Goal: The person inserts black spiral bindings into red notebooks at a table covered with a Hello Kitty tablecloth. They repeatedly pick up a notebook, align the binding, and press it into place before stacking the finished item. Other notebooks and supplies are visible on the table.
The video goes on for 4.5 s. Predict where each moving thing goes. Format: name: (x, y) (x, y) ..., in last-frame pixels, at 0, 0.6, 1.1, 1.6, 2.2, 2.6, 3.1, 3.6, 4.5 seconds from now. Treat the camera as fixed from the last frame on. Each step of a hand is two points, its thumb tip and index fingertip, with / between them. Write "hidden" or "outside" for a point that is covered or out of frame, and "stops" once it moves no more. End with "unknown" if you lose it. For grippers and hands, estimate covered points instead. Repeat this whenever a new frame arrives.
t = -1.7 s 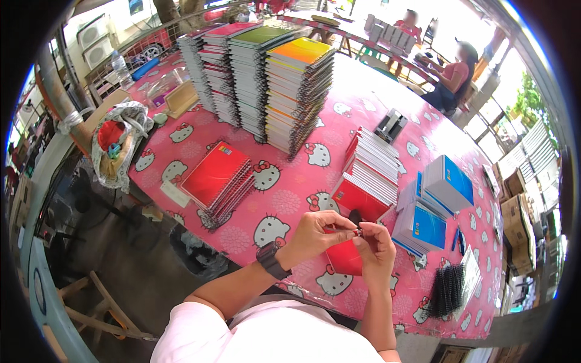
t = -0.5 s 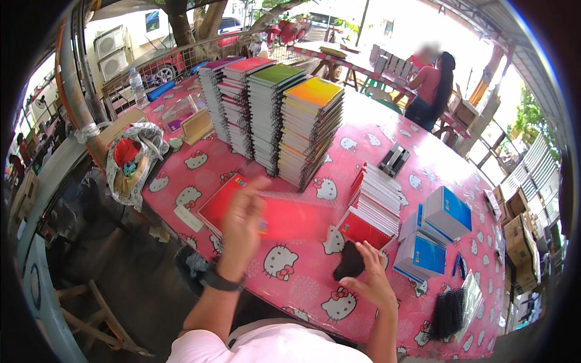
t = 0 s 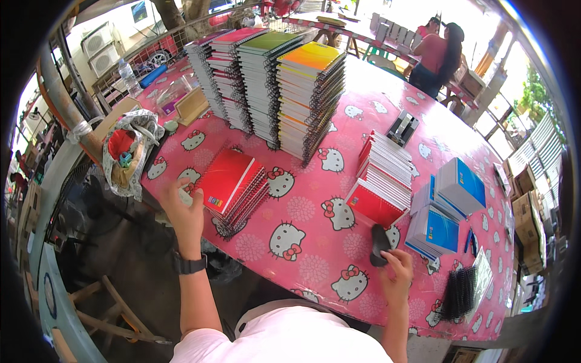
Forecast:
red notebook: (374, 205) (374, 205) (375, 202) (355, 241) (352, 242) (359, 243) (357, 243) (360, 246) (418, 267)
black rubber pad: (379, 245) (393, 268) stops
left hand: (203, 189)/(188, 175) (282, 193)/(284, 181) (369, 192)/(375, 189) (345, 240)/(352, 236) (349, 245)/(360, 241) (355, 245)/(364, 242) (361, 245)/(362, 243) (363, 249)/(367, 244) (421, 271)/(425, 268)
right hand: (382, 273)/(383, 255) (419, 269)/(425, 256) (435, 267)/(440, 261) (366, 251)/(371, 241) (373, 243)/(373, 238) (438, 293)/(448, 290) (469, 282)/(481, 272) (476, 281)/(472, 276) (434, 284)/(437, 276)

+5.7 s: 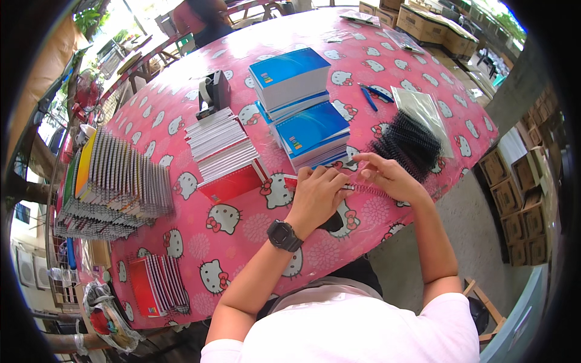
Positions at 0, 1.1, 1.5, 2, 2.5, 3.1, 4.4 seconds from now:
red notebook: (304, 181) (233, 252) (229, 248) (232, 253) (232, 259) (227, 258) (211, 277)
black rubber pad: (332, 222) (322, 205) (330, 204) (341, 204) (294, 230) (272, 221) (272, 210)
black spiral coil: (368, 190) (301, 251) (314, 246) (306, 249) (300, 246) (258, 243) (235, 244)
left hand: (350, 189)/(346, 180) (258, 252)/(256, 243) (274, 253)/(273, 243) (261, 254)/(253, 246) (267, 255)/(250, 235) (254, 252)/(221, 232) (237, 244)/(231, 240)
right hand: (362, 175)/(355, 160) (344, 217)/(329, 211) (351, 203)/(338, 193) (337, 229)/(330, 192) (284, 245)/(274, 237) (261, 241)/(262, 228) (234, 250)/(235, 233)

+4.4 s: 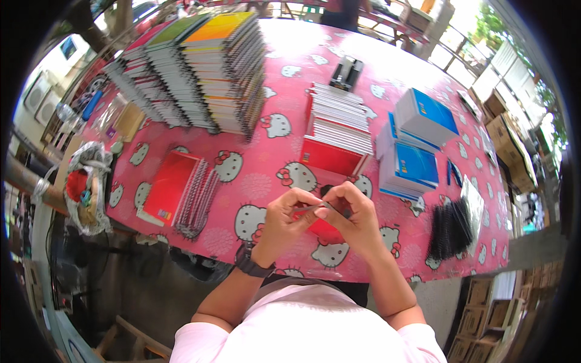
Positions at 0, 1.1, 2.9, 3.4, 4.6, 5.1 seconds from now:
red notebook: (322, 226) (162, 190) stops
red notebook: (332, 158) (323, 154) (317, 222) (294, 223) (305, 229) (307, 227)
black rubber pad: (332, 200) (332, 200) (332, 200) (332, 200) (344, 217) (338, 210)
black spiral coil: (313, 209) hidden (175, 196) stops
black spiral coil: hidden hidden (355, 231) (346, 241) (351, 249) (340, 236)
left hand: (319, 210)/(315, 202) (211, 157)/(202, 127) (324, 227)/(326, 220) (336, 241)/(337, 229) (315, 240)/(312, 228) (316, 233)/(307, 191)
right hand: (317, 214)/(326, 200) (332, 158)/(333, 150) (345, 232)/(342, 224) (343, 235)/(345, 213) (350, 236)/(340, 222) (346, 221)/(335, 213)

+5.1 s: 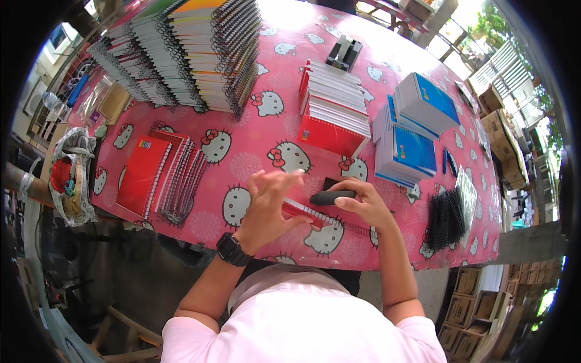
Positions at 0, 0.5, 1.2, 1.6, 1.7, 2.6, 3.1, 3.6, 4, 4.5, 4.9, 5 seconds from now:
red notebook: (300, 211) (301, 207) (297, 202) (300, 206) (302, 205) (314, 217) (300, 223) (138, 169) (153, 165) stops
red notebook: (330, 137) (330, 137) (330, 137) (330, 137) (330, 137) (330, 137) (330, 137) (330, 137) (330, 137) (328, 130) (295, 203) (290, 208)
black rubber pad: (332, 194) (328, 196) (320, 196) (319, 193) (311, 184) (303, 169) stops
black spiral coil: (334, 221) (324, 213) (316, 210) (315, 212) (306, 204) (307, 194) (288, 200) (153, 172) (171, 171) (167, 166) stops
left hand: (308, 218)/(300, 173) (298, 209)/(280, 189) (299, 206)/(284, 186) (301, 209)/(285, 189) (298, 208)/(284, 189) (313, 195)/(309, 185) (299, 200)/(291, 191) (114, 191)/(112, 185) (126, 179)/(129, 167) (190, 189)/(158, 178) (277, 204)/(269, 184) (276, 208)/(268, 189)
right hand: (341, 206)/(329, 197) (343, 205)/(322, 200) (333, 205)/(319, 193) (323, 205)/(312, 191) (314, 201)/(310, 184) (314, 193)/(322, 181) (297, 200)/(304, 191) (193, 136)/(192, 119) (174, 128)/(179, 118) (346, 131)/(348, 124) (325, 205)/(325, 200) (320, 206)/(320, 200)

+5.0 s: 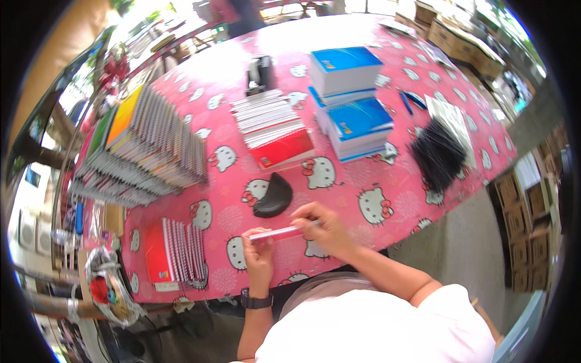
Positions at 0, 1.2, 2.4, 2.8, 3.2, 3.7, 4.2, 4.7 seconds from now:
red notebook: (277, 233) (297, 223) (287, 225) (283, 227) (281, 228) (283, 231) (276, 231) (298, 238)
black rubber pad: (273, 197) (273, 197) (273, 197) (273, 197) (273, 197) (273, 197) (273, 200) (315, 194)
black spiral coil: hidden hidden (327, 216) (331, 214) (324, 217) (323, 227) (333, 233) (344, 240)
left hand: (269, 238)/(256, 227) (298, 227)/(298, 216) (303, 227)/(302, 217) (308, 227)/(306, 219) (309, 227)/(306, 220) (319, 234)/(313, 219) (327, 235)/(323, 223) (318, 239)/(308, 228)
right hand: (299, 220)/(298, 215) (416, 165)/(416, 159) (326, 222)/(317, 209) (330, 220)/(324, 216) (328, 225)/(322, 215) (325, 225)/(316, 210) (288, 214)/(277, 184) (323, 201)/(314, 190)

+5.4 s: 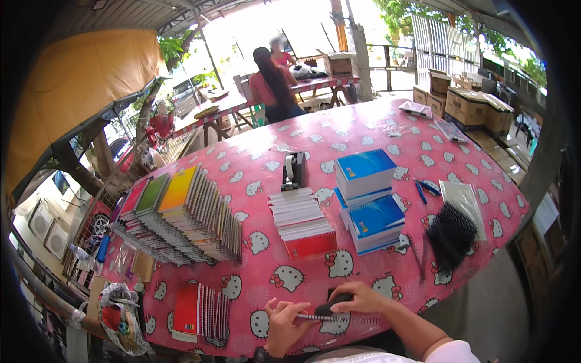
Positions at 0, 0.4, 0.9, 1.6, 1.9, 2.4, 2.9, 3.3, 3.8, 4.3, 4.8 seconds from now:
red notebook: (304, 317) (301, 318) (296, 314) (316, 314) (311, 314) (307, 318) outside outside outside outside (337, 333)
black rubber pad: (334, 305) (326, 312) (320, 308) (322, 288) (318, 284) stops
black spiral coil: (343, 319) (334, 320) (301, 313) (316, 307) (309, 306) (303, 306) hidden hidden hidden hidden (327, 316)
left hand: (316, 320)/(309, 308) (316, 323)/(301, 297) (287, 314)/(280, 302) (289, 311)/(287, 300) (299, 309)/(298, 299) (296, 310)/(293, 304) outside outside outside (290, 360)/(281, 361) (326, 321)/(319, 312)
right hand: (338, 313)/(331, 306) (336, 313)/(325, 309) (324, 308)/(316, 304) (318, 303)/(320, 282) (309, 314)/(305, 300) (304, 311)/(300, 301) outside outside outside (286, 356)/(287, 352) (331, 317)/(332, 310)

